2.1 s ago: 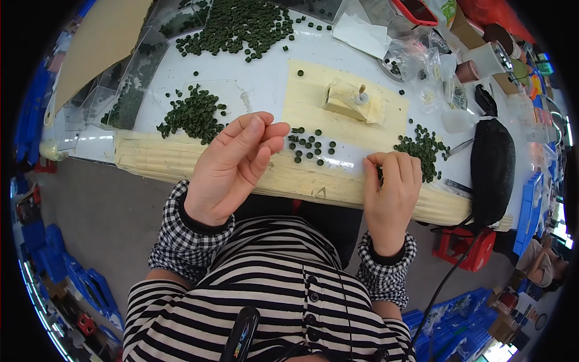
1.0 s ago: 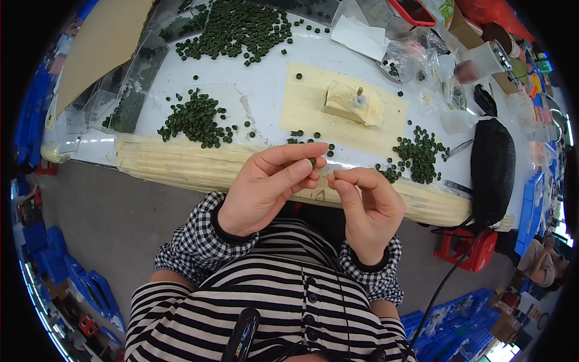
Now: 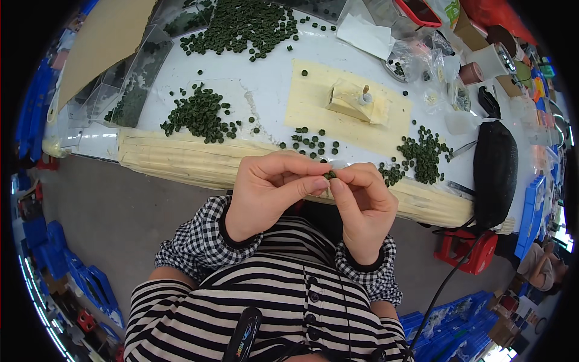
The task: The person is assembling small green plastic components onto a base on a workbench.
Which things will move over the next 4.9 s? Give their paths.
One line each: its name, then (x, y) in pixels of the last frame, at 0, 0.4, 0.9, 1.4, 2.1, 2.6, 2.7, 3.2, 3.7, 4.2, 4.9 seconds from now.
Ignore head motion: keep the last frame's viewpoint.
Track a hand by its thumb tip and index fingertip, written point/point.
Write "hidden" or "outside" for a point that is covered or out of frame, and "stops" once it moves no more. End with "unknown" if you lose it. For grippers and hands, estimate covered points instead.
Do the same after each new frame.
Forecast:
small green plastic disc: (327, 176) (327, 171) (329, 175) (329, 181) (331, 176) (330, 177) (330, 177) (331, 174) (330, 175) (330, 175) (338, 165)
left hand: (318, 184)/(326, 167) (316, 181)/(325, 166) (314, 182)/(328, 168) (312, 184)/(329, 175) (317, 184)/(325, 171) (314, 181)/(324, 174) (314, 182)/(323, 174) (317, 180)/(325, 169) (316, 181)/(323, 171) (316, 181)/(325, 172) (314, 163)/(324, 154)
right hand: (331, 185)/(335, 174) (330, 185)/(335, 171) (331, 190)/(334, 174) (328, 194)/(331, 179) (332, 195)/(337, 175) (328, 196)/(332, 176) (328, 196)/(332, 177) (331, 193)/(334, 174) (331, 193)/(334, 174) (334, 193)/(335, 176) (373, 177)/(378, 173)

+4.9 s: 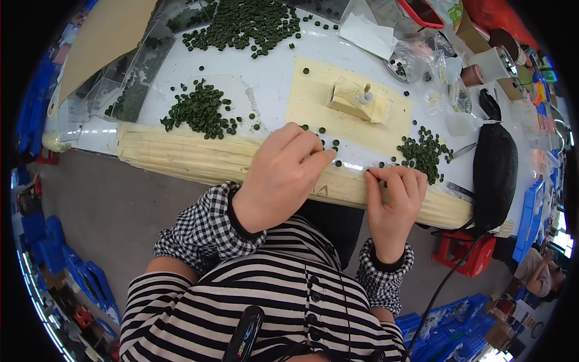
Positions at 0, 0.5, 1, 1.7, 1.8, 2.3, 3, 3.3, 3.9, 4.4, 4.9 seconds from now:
small green plastic disc: (256, 127) hidden hidden (321, 160) (321, 162) (330, 169) (330, 191) (328, 187) (328, 183) stops
small green plastic disc: hidden (376, 138) (365, 148) (344, 168) (342, 171) (338, 168) (335, 189) (333, 186) stops
left hand: (314, 161)/(324, 152) (257, 129)/(256, 122) (274, 143)/(273, 135) (308, 159)/(321, 151) (309, 161)/(321, 152) (316, 166)/(331, 163) (319, 196)/(329, 180) (318, 196)/(326, 182) (317, 187)/(327, 175) stops
right hand: (372, 176)/(378, 172) (367, 172)/(371, 169) (382, 143)/(386, 139) (340, 181)/(345, 166) (339, 181)/(343, 166) (337, 178)/(342, 166) (333, 192)/(339, 186) (331, 194)/(338, 185) (327, 202)/(332, 185) stops

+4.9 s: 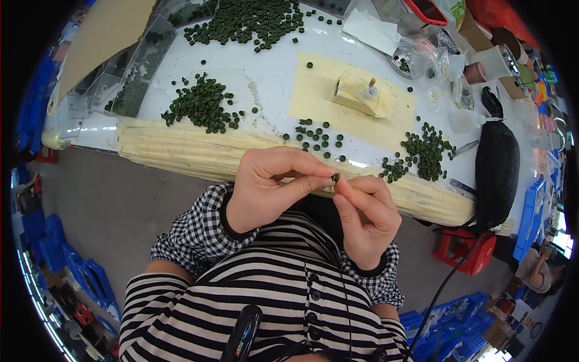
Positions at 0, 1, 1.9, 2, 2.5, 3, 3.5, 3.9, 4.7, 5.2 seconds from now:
small green plastic disc: (335, 177) (335, 179) (335, 179) (335, 178) (336, 177) (336, 176) (331, 165) (321, 160) (330, 146) (327, 111)
left hand: (320, 181)/(330, 172) (321, 184)/(330, 173) (321, 183)/(329, 173) (322, 184)/(330, 172) (323, 184)/(331, 171) (322, 184)/(331, 170) (316, 165)/(330, 159) (303, 162)/(323, 152) (313, 151)/(323, 138) (312, 114)/(326, 104)
right hand: (333, 198)/(338, 178) (331, 200)/(336, 180) (331, 197)/(336, 180) (333, 197)/(337, 179) (334, 196)/(339, 177) (333, 196)/(340, 176) (464, 350)/(468, 318) outside outside (380, 94)/(387, 80)

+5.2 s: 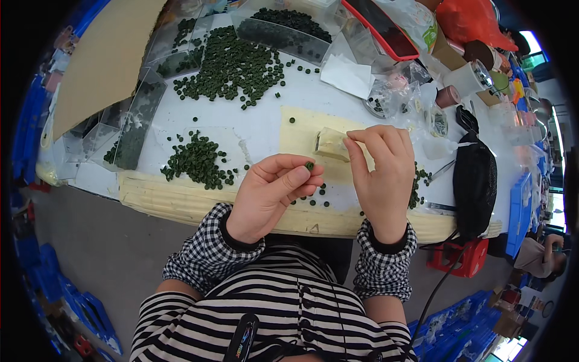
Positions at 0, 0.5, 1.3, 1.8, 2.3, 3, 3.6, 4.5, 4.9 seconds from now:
small green plastic disc: (309, 167) (313, 178) (312, 175) (306, 170) (300, 158) (278, 143) stops
needle applicator with tan handle: (349, 138) (360, 166) (362, 167) (359, 144) (352, 143) (394, 161) (371, 146) (369, 192) (366, 198)
left hand: (296, 171)/(308, 160) (301, 180)/(315, 172) (301, 178)/(313, 167) (297, 176)/(303, 163) (289, 162)/(294, 150) (285, 176)/(287, 168) (308, 177)/(307, 169) (295, 175)/(316, 171) (295, 180)/(316, 172)
right hand: (355, 144)/(360, 132) (364, 167)/(361, 159) (367, 167)/(364, 161) (363, 148)/(370, 146) (356, 148)/(363, 144) (394, 163)/(402, 161) (371, 148)/(378, 146) (362, 193)/(372, 183) (359, 198)/(368, 187)

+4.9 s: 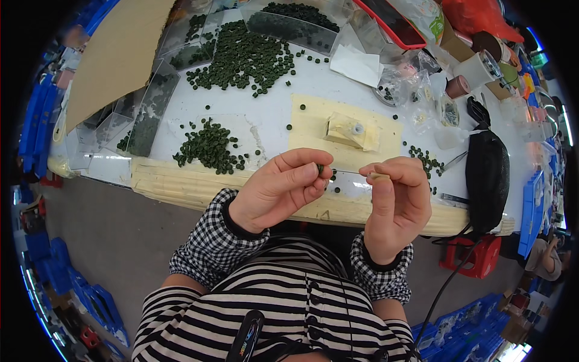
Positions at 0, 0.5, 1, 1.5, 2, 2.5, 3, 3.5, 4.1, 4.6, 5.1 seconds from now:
needle applicator with tan handle: (375, 176) (373, 180) (370, 180) (365, 176) (397, 147) (362, 128) stops
left hand: (305, 162)/(326, 155) (309, 164)/(330, 158) (309, 163)/(330, 174) (310, 165)/(333, 175) (310, 165)/(328, 163) (314, 179)/(321, 154) (314, 180)/(317, 161) (317, 184)/(325, 165) unknown
right hand: (369, 180)/(378, 168) (367, 183)/(375, 171) (373, 180)/(371, 170) (368, 177)/(365, 166) (394, 149)/(398, 145) (367, 138)/(372, 127) (333, 187)/(336, 169) (330, 189)/(332, 169) stops

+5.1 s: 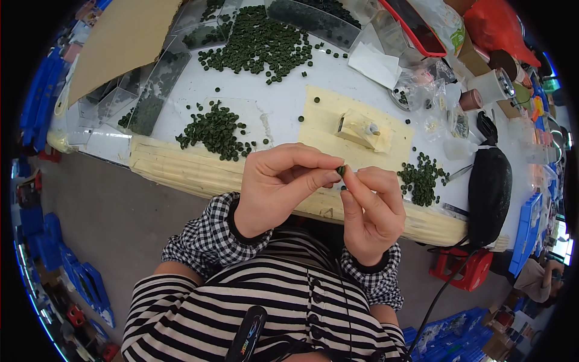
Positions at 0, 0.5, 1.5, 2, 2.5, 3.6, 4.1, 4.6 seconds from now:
needle applicator with tan handle: (375, 128) (375, 128) (375, 128) (375, 128) (375, 128) (375, 128) (375, 128) (394, 169)
small green plastic disc: (341, 170) (334, 161) hidden hidden hidden hidden hidden hidden
small green plastic disc: hidden hidden (303, 158) (303, 145) (312, 148) (303, 124) stops
small green plastic disc: hidden hidden hidden (294, 166) (294, 166) (312, 150) (320, 153) (330, 163)
left hand: (328, 179)/(338, 163) (319, 166)/(329, 154) (299, 164)/(300, 155) (298, 153)/(299, 143) (306, 154)/(306, 140) (302, 156)/(310, 149) (303, 150)/(326, 143) (315, 164)/(332, 150)
right hand: (338, 189)/(345, 171) (347, 185)/(353, 165) (364, 183)/(370, 164) (362, 184)/(369, 166) unknown

